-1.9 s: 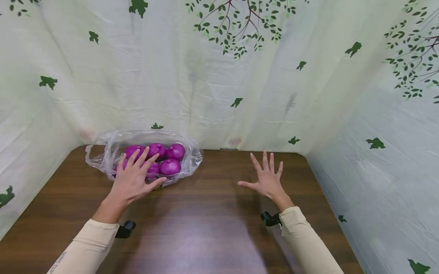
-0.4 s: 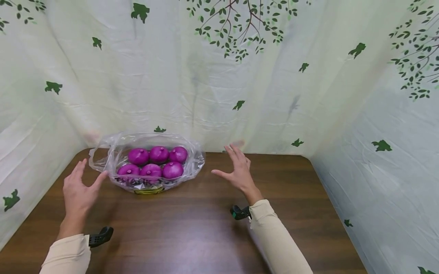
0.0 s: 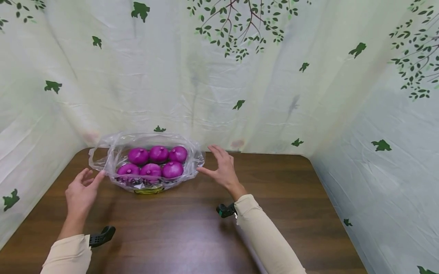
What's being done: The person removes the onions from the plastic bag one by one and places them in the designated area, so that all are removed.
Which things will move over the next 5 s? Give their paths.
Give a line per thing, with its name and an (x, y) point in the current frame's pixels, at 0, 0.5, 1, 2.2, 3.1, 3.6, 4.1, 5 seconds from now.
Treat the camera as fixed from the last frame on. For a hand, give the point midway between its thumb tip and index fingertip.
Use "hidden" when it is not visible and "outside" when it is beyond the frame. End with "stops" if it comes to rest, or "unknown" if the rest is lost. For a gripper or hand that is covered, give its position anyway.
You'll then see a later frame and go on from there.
purple onion: (173, 170) (173, 170) (173, 170) (173, 170) (170, 170) (170, 171) (170, 169) (178, 160)
left hand: (89, 170) (98, 171) stops
right hand: (197, 158) (180, 162) (170, 163) (163, 162) (165, 169) (166, 170) (165, 168) (173, 160)

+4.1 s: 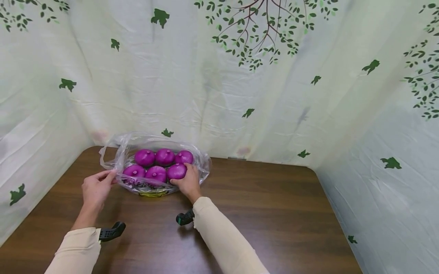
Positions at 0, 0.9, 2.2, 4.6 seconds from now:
purple onion: (177, 172) (186, 164) (216, 176) (224, 187)
right hand: (172, 171) (181, 163) (211, 177) (217, 187)

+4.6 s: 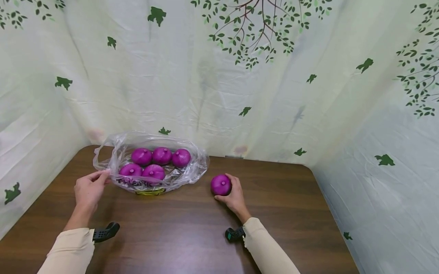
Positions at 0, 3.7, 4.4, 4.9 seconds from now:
right hand: (214, 185) (161, 166) (152, 171) (148, 172)

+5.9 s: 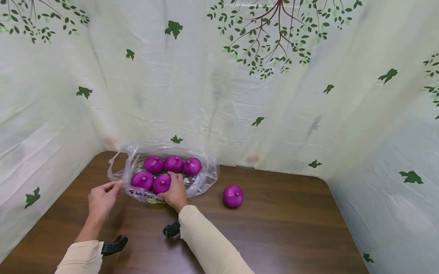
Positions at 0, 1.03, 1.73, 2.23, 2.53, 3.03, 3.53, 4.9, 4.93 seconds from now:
purple onion: (162, 183) (163, 175) (171, 177) (182, 178) (192, 176) (209, 179) (220, 183) (250, 190) (251, 190)
right hand: (158, 183) (156, 175) (165, 176) (175, 177) (185, 175) (203, 177) (213, 182) (243, 188) (243, 188)

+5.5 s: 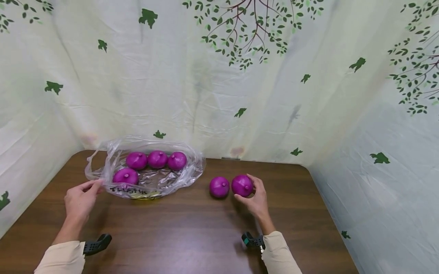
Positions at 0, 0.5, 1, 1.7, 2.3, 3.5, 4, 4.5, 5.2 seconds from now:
right hand: (235, 184) (235, 185) (233, 187) (233, 187) (233, 187) (227, 175) (212, 170) (194, 170) (169, 171)

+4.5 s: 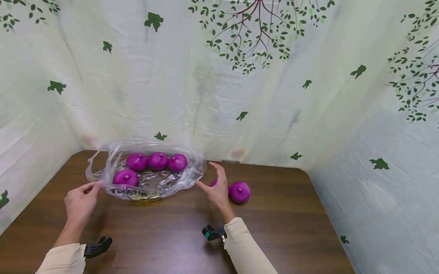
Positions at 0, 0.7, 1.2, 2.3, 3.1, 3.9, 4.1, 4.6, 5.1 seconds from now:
right hand: (196, 172) (170, 172) (158, 172) (143, 172) (129, 176) (121, 178) stops

